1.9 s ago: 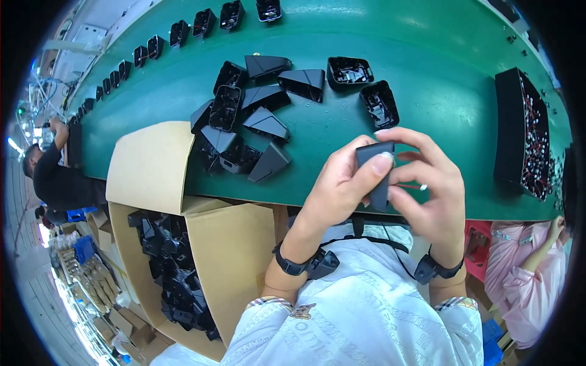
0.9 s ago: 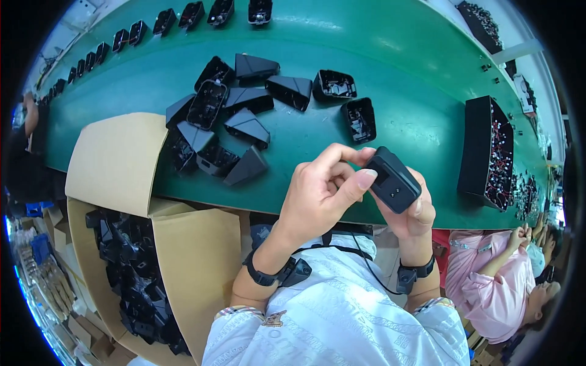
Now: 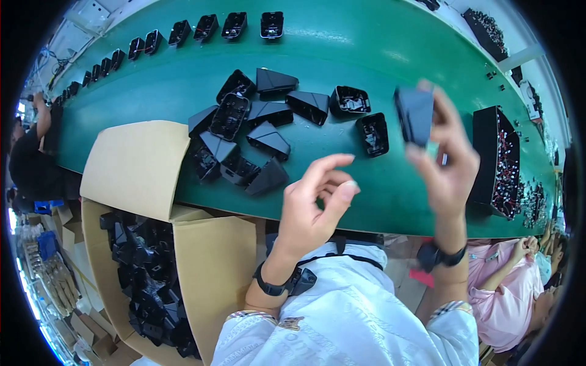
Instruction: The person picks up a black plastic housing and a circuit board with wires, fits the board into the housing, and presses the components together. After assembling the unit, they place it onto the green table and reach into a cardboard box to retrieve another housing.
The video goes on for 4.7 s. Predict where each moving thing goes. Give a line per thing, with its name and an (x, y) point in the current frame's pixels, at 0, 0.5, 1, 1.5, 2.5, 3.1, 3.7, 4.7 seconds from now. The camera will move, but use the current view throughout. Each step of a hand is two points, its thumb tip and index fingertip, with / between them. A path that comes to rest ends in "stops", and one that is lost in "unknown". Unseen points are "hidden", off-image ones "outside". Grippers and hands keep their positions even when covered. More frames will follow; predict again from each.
black plastic housing: (415, 116) (314, 32) (300, 29) stops
black plastic housing: (267, 178) (267, 182) (267, 192) (263, 203) (374, 195) (362, 210) (359, 211) (352, 200)
small circuit board with wires: hidden hidden hidden hidden (406, 173) (386, 207) (388, 212) (359, 214)
left hand: (351, 186)/(347, 162) (279, 200)/(272, 184) (289, 188)/(267, 182) (283, 212)/(259, 193) (375, 199)/(385, 177) (384, 225)/(383, 202) (380, 241)/(370, 168) (337, 200)/(356, 171)
right hand: (406, 146)/(415, 132) (315, 50)/(320, 38) (367, 36)/(374, 24) (484, 100)/(488, 102) (416, 179)/(411, 160) (388, 215)/(396, 208) (392, 213)/(398, 208) (374, 217)/(379, 208)

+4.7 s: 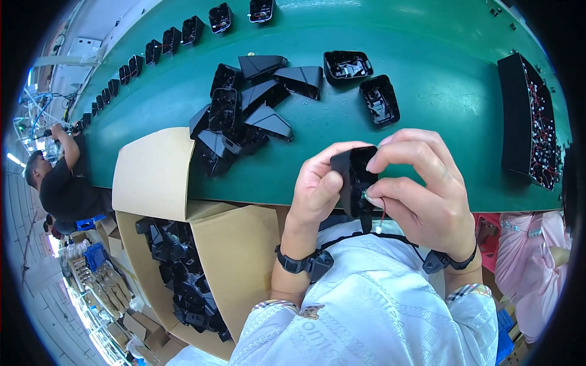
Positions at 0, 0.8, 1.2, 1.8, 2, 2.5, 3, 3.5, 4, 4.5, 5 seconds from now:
black plastic housing: (356, 180) (354, 166) (388, 163) (421, 69) (442, 3) outside outside outside stops
black plastic housing: hidden hidden hidden hidden hidden hidden (127, 127) (127, 127) (141, 129) (209, 179) (309, 166)
small circuit board with wires: hidden hidden hidden hidden hidden hidden hidden hidden hidden (328, 142) (349, 158)
left hand: (335, 184)/(364, 143) (340, 158)/(358, 138) (371, 153)/(366, 161) (363, 159)/(371, 165) (361, 160)/(368, 165) (366, 164)/(369, 164) (373, 166)/(375, 163) (379, 159)/(382, 160) (366, 150)/(373, 151) (268, 149)/(300, 97) (306, 166)/(329, 112)
right hand: (385, 198)/(388, 189) (370, 195)/(368, 171) (397, 200)/(384, 165) (426, 107)/(426, 83) (426, 26)/(435, 13) (401, 15)/outside (406, 13)/outside (218, 66)/(195, 70) (181, 102)/(164, 108) (318, 153)/(263, 91) (365, 180)/(366, 153)

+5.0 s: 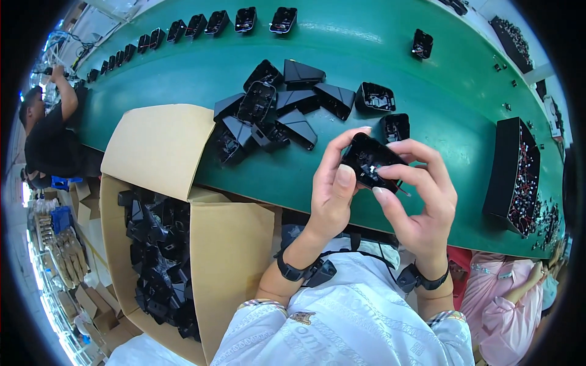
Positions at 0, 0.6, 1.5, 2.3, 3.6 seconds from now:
black plastic housing: (372, 163) (352, 174) (358, 199) (372, 188) (425, 145)
small circuit board with wires: (370, 173) (381, 184) (377, 195) (373, 211) hidden
left hand: (340, 170)/(357, 132) (331, 182)/(343, 146) (370, 199)/(382, 190) (348, 173)/(374, 163) (364, 179)/(373, 147)
right hand: (378, 195)/(386, 171) (394, 197)/(400, 189) (382, 209)/(384, 193) (376, 213)/(382, 210) (454, 171)/(415, 118)

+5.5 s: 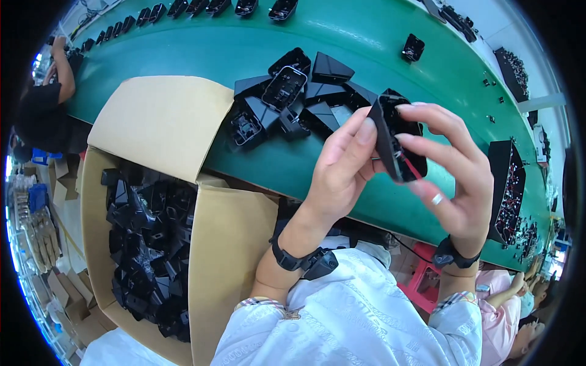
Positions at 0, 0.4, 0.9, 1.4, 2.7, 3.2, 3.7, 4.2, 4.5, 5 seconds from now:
black plastic housing: (397, 137) (404, 187) (422, 179) (444, 178) (405, 38) stops
black plastic housing: (413, 138) (413, 138) (413, 138) (413, 138) (413, 138) (421, 146) (419, 168) (416, 171) (424, 171) (424, 173)
small circuit board with wires: (399, 154) (392, 195) hidden hidden hidden hidden hidden hidden hidden hidden
small circuit board with wires: hidden hidden hidden hidden hidden (477, 107) (446, 135) (424, 168) (414, 184) (411, 190)
left hand: (360, 120)/(392, 112) (377, 171)/(402, 134) (428, 166)/(416, 158) (421, 163)/(418, 179) (384, 175)/(381, 175) (406, 181)/(417, 153) (402, 190)/(421, 150) (416, 197)/(413, 144) (419, 214)/(412, 147) (416, 224)/(414, 146)
right hand: (412, 188)/(406, 142) (411, 216)/(413, 196) (410, 209)/(426, 198) (460, 210)/(427, 140) (381, 36)/(387, 28) (478, 113)/(478, 107) (448, 138)/(451, 134) (428, 174)/(432, 168) (418, 186)/(424, 181) (411, 195)/(417, 189)

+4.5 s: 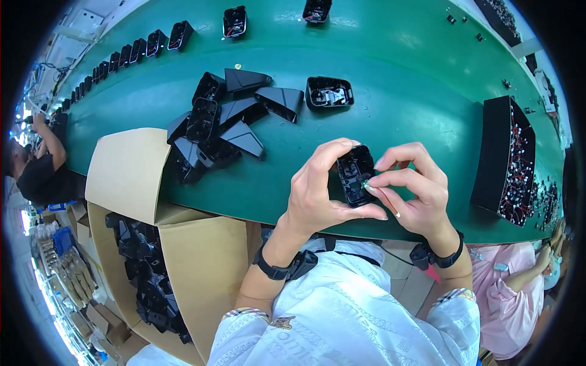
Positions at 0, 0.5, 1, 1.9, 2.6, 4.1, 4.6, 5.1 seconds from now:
black plastic housing: (357, 175) (358, 178) (366, 182) (374, 166) (357, 15) (324, 10) stops
black plastic housing: (330, 92) (330, 92) (330, 92) (330, 92) (337, 96) (362, 134) (367, 136) (364, 139)
small circuit board with wires: hidden hidden hidden hidden hidden (394, 69) (391, 138) (396, 138)
left hand: (383, 216)/(348, 142) (378, 229)/(351, 141) (387, 238)/(373, 147) (395, 202)/(365, 126) (345, 126)/(335, 81) (378, 157)/(360, 113) (377, 163)/(369, 112) (379, 168)/(360, 100)
right hand: (374, 185)/(377, 180) (363, 199)/(367, 191) (366, 204)/(368, 190) (408, 188)/(378, 176) (352, 34)/(364, 27) (406, 70)/(401, 54) (395, 143)/(394, 134) (399, 149)/(402, 139)

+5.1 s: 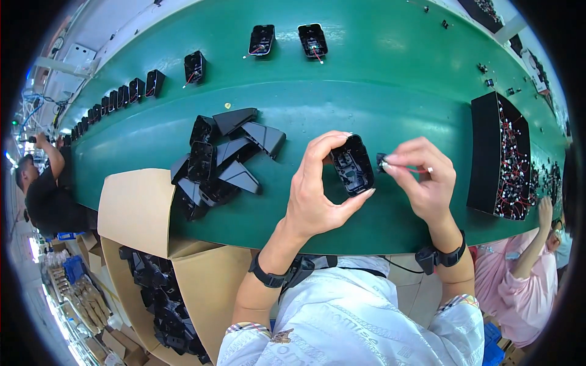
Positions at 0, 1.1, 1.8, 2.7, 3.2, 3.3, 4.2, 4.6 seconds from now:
black plastic housing: (353, 166) (363, 175) (364, 168) (368, 48) (359, 48) stops
black plastic housing: (266, 138) (266, 138) (266, 138) (272, 142) (279, 132) (280, 135) (344, 143) (370, 131)
small circuit board with wires: hidden hidden hidden (416, 4) (416, 4) (416, 4) (374, 88) (381, 132)
left hand: (370, 192)/(343, 132) (380, 205)/(357, 142) (379, 193)/(348, 143) (300, 160)/(289, 131) (290, 158)/(301, 132) (290, 155)/(299, 130) (360, 168)/(333, 95) (376, 155)/(364, 95)
right hand: (386, 171)/(388, 162) (370, 195)/(369, 184) (382, 193)/(373, 178) (366, 69)/(377, 57) (382, 28)/(390, 21) (400, 13)/(402, 6) (384, 81)/(379, 78) (387, 133)/(389, 126)

